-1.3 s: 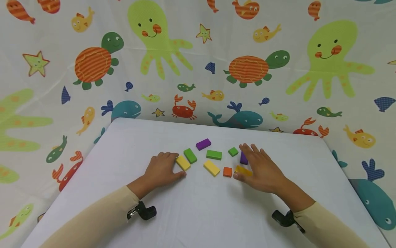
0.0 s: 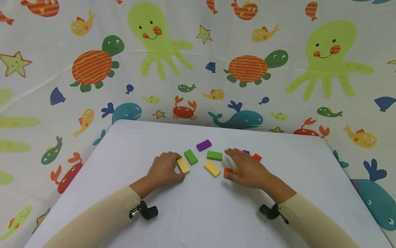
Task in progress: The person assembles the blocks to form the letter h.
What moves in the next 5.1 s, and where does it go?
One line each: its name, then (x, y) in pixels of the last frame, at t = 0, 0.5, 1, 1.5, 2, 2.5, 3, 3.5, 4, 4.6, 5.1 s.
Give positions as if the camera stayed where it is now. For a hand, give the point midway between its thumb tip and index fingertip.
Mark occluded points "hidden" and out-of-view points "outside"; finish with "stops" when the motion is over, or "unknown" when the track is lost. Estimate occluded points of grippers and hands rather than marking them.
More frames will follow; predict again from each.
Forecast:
pale yellow rectangular block: (183, 165) (187, 175) (194, 187) (197, 194) (198, 198) (198, 197) (198, 198) (198, 200) (199, 201) stops
pale yellow rectangular block: (212, 169) (212, 169) (212, 169) (212, 169) (212, 169) (212, 170) (212, 170) (207, 172) (202, 178) (201, 181) (201, 183)
left hand: (179, 167) (184, 177) (190, 189) (194, 197) (195, 200) (195, 199) (193, 200) (193, 202) (192, 203) stops
right hand: (221, 165) (217, 166) (214, 167) (210, 170) (209, 170) (208, 170) (208, 173) (203, 175) (198, 182) (197, 184) (197, 186)

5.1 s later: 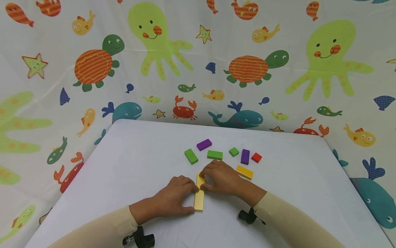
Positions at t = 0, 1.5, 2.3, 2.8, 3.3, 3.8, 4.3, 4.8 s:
green rectangular block: (191, 156) (191, 156) (191, 156) (191, 156) (191, 158) (197, 157) (202, 161) (203, 165)
right hand: (197, 183) (198, 181) (194, 159) (189, 157) (189, 158) (194, 158) (199, 163) (200, 167)

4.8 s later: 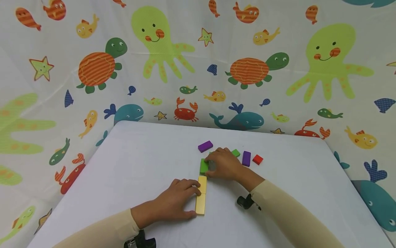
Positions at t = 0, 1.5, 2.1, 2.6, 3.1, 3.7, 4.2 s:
purple rectangular block: (205, 146) (205, 146) (205, 146) (204, 146) (204, 146) (202, 150) (203, 155)
right hand: (201, 169) (202, 168) (209, 150) (203, 146) (202, 148) (198, 151) (200, 156)

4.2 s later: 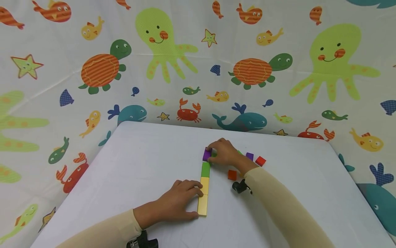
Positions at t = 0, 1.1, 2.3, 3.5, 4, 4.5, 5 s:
right hand: (203, 156) (202, 153) (218, 155) (239, 173) (240, 175) (242, 178) (243, 181)

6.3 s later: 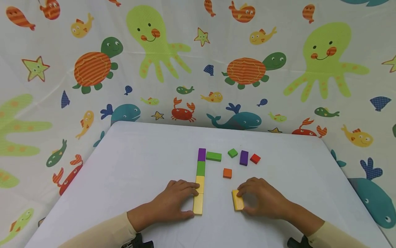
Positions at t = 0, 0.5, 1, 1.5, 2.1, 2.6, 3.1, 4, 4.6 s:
dark purple rectangular block: (244, 158) (244, 158) (244, 158) (244, 158) (244, 158) (244, 158) (244, 158) (243, 158) (240, 166)
right hand: (237, 205) (238, 212) (238, 212) (237, 212) (235, 213) (243, 170) (244, 162) (242, 161) (239, 170)

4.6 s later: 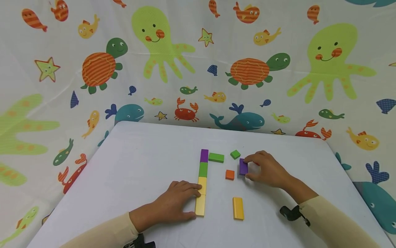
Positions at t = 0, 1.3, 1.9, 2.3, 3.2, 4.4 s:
dark purple rectangular block: (243, 167) (237, 186) stops
right hand: (241, 171) (235, 191) (234, 189) (234, 190) (234, 189) (219, 160)

